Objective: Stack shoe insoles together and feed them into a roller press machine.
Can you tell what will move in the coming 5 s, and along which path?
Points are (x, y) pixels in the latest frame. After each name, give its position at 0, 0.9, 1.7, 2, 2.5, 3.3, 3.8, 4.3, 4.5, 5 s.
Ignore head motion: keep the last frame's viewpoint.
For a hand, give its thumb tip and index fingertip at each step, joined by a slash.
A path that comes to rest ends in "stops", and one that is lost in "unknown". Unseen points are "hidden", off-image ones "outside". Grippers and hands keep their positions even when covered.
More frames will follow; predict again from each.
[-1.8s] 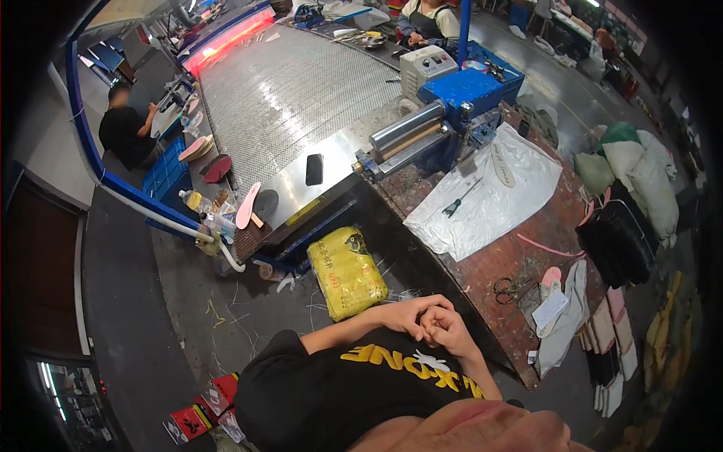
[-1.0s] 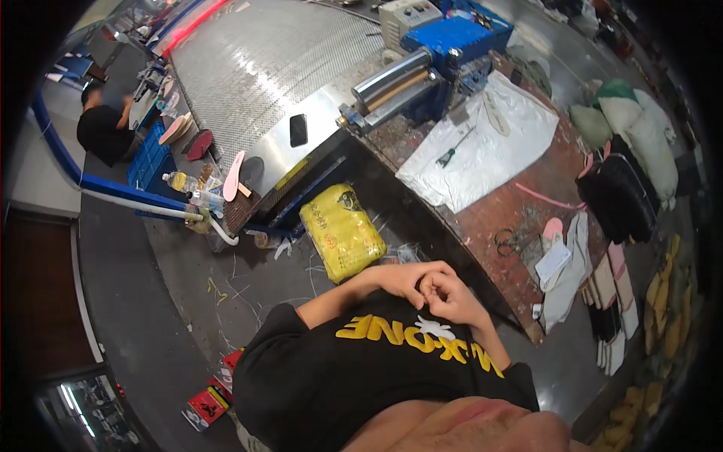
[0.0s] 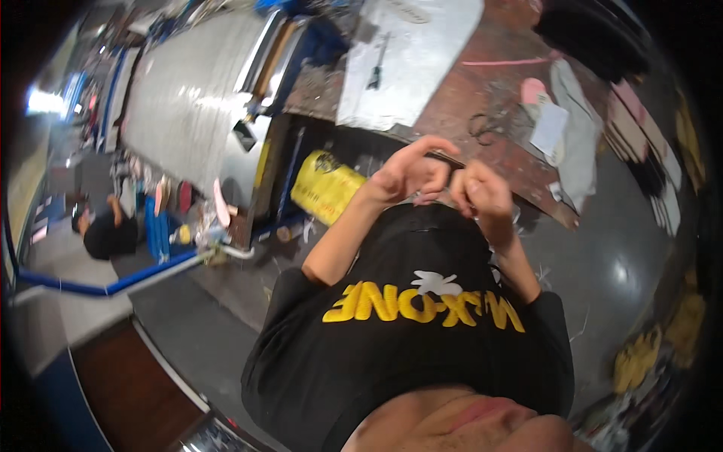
strapped bundle of black insoles: (590, 40) (590, 40) (590, 40) (588, 31) (594, 30) (590, 43) (586, 34) (573, 44) (551, 63) (490, 90)
left hand: (378, 181)/(452, 153) (362, 136)/(413, 91) (470, 39)/(476, 51) outside (583, 12)/outside (563, 11)/outside (538, 1)/(539, 7) (508, 7)/(516, 14) (487, 31)/(499, 35) (400, 90)/(414, 84)
right hand: (462, 182)/(455, 190) (372, 123)/(373, 117) (606, 53)/(607, 48) (634, 44)/(637, 59) (640, 52)/(641, 57) (629, 49)/(638, 48) outside/(604, 12) outside/(613, 15) (588, 6)/(611, 28) (503, 39)/(526, 52)

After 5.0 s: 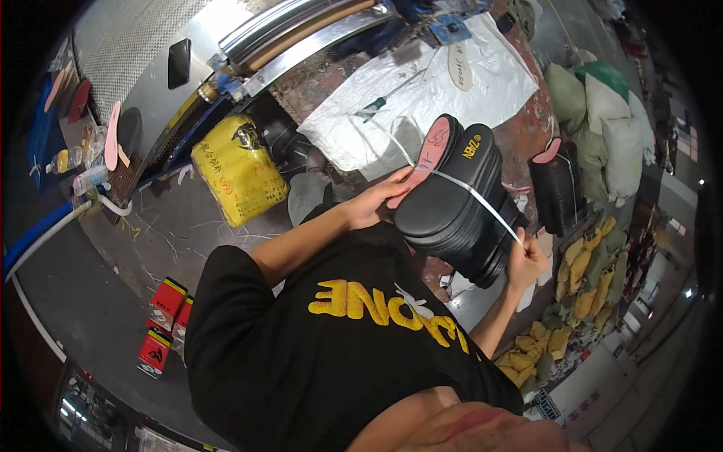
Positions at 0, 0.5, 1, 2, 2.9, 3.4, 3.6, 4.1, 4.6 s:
strapped bundle of black insoles: (461, 203) (428, 182) (423, 188) (430, 177) (495, 91) stops
strapped bundle of black insoles: (557, 186) (557, 186) (557, 186) (557, 186) (557, 186) (555, 186) (556, 187) (531, 235) (459, 194)
left hand: (409, 184)/(418, 169) (374, 166)/(384, 150) (375, 158)/(388, 152) (369, 144)/(364, 157) (361, 131)/(338, 153) (350, 129)/(329, 150) (349, 129)/(329, 148) (360, 132)/(338, 152) (371, 114)/(368, 108)
right hand: (521, 229)/(522, 254) (484, 214)/(491, 238) (475, 219)/(481, 240) (483, 194)/(487, 209) (517, 92)/(516, 91) (565, 193)/(570, 190) (564, 196)/(563, 201) (571, 245)/(572, 256) (506, 210)/(509, 224)

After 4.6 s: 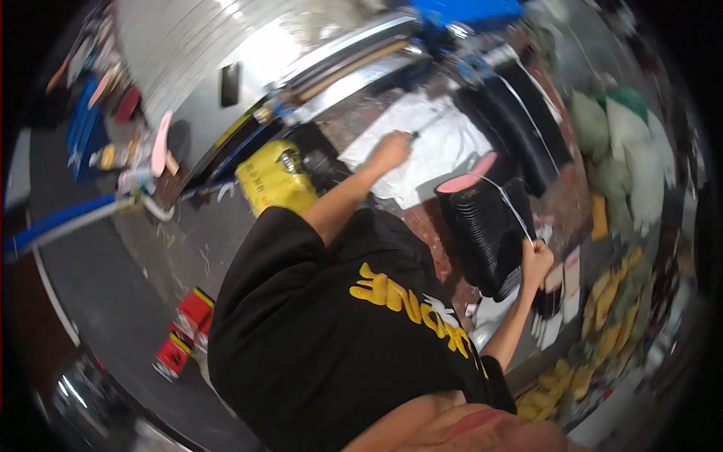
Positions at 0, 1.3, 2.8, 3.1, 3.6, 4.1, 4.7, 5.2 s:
strapped bundle of black insoles: (488, 226) (469, 170) stops
metal scissors: hidden (451, 246) (490, 229) (531, 190) (546, 165) (519, 253) (456, 274) hidden
left hand: (412, 148)/(409, 142) (464, 177)/(467, 168) (380, 138)/(380, 135) (529, 146)/(532, 142) (538, 146)/(526, 142) (508, 144)/(500, 140) (446, 196)/(462, 184) (434, 200)/(462, 180)
right hand: (531, 241)/(533, 254) (452, 241)/(462, 247) (491, 224)/(477, 215) (532, 187)/(516, 182) (549, 162)/(529, 160) (524, 247)/(516, 245) (455, 272)/(465, 276) (487, 225)/(498, 228)

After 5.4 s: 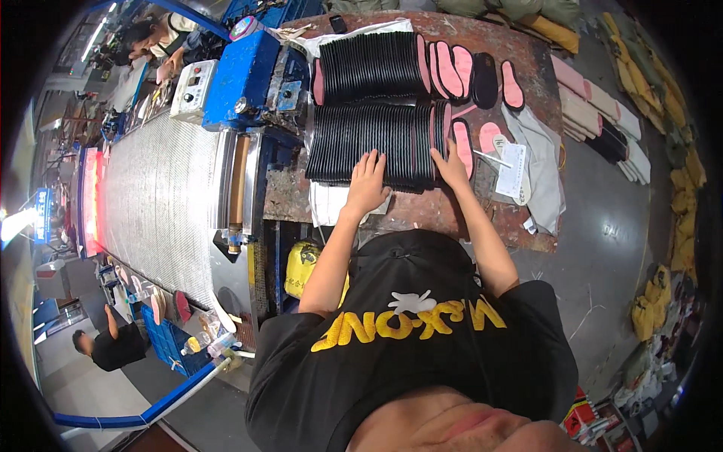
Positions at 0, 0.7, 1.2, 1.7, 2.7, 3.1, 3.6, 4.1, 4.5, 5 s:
small stack of black insoles with yellow logo: hidden (435, 146) (435, 140) (423, 186) (394, 190) (401, 183) (394, 157) (386, 165) (350, 130) (349, 156)
right hand: (431, 151)/(450, 136) (421, 173)/(448, 143) (425, 175)/(453, 142) (460, 218)/(429, 197) (416, 209)/(407, 189) (405, 176)/(402, 157) (407, 165)/(420, 133) (439, 112)/(425, 100) (405, 149)/(415, 107) (366, 188)/(371, 154)

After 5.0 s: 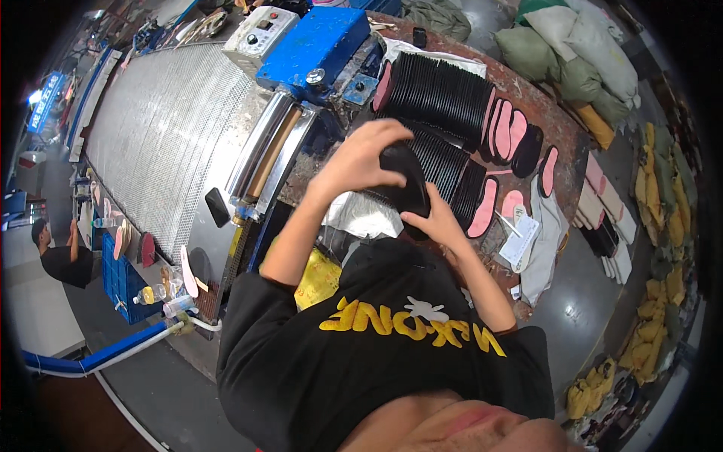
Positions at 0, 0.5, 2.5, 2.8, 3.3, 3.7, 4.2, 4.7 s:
small stack of black insoles with yellow logo: (404, 179) (441, 163) (388, 146) (385, 145) (385, 144) (400, 142) (392, 138) (392, 138)
small stack of black insoles with yellow logo: hidden hidden hidden (465, 195) (473, 198) (517, 226) (438, 235) (431, 227)
left hand: (394, 176)/(402, 135) (424, 180)/(419, 163) (371, 160)/(365, 147) (368, 158)/(363, 146) (367, 154)/(363, 143) (407, 158)/(408, 140) (465, 190)/(474, 174) (453, 189)/(464, 170)
right hand: (405, 215)/(418, 182) (443, 176)/(438, 187) (440, 169)/(449, 160) (449, 211)/(480, 202) (459, 215)/(491, 198) (527, 249)/(524, 235) (443, 277)/(436, 234) (427, 277)/(419, 242)

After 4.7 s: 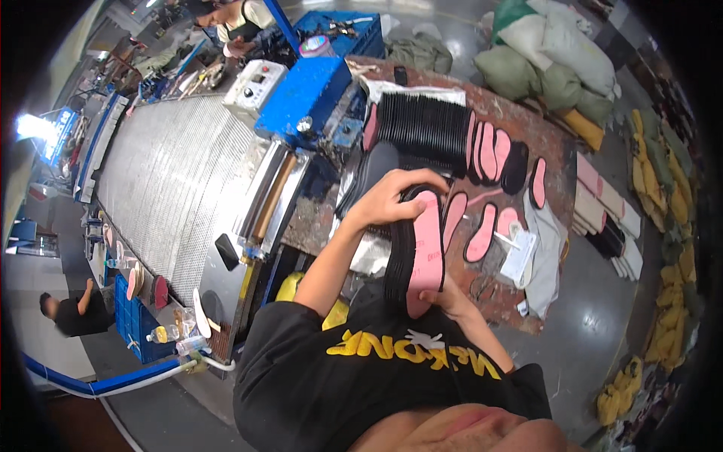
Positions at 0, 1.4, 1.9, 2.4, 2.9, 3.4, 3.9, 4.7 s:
small stack of black insoles with yellow logo: (418, 249) (438, 208) (445, 212) (416, 112) (441, 226) (410, 202) (411, 190) (409, 191)
left hand: (428, 208)/(440, 191) (399, 234)/(401, 171) (400, 229)/(387, 177) (389, 173)/(368, 144) (410, 231)/(439, 255) (402, 252)/(415, 262) (421, 234)/(428, 211) (417, 233)/(424, 216)
right hand: (421, 296)/(413, 267) (467, 239)/(488, 188) (521, 219)/(518, 156) (496, 234)/(506, 178) (454, 230)/(439, 218) (414, 200)/(421, 206) (462, 178)/(475, 174) (498, 165)/(505, 153)

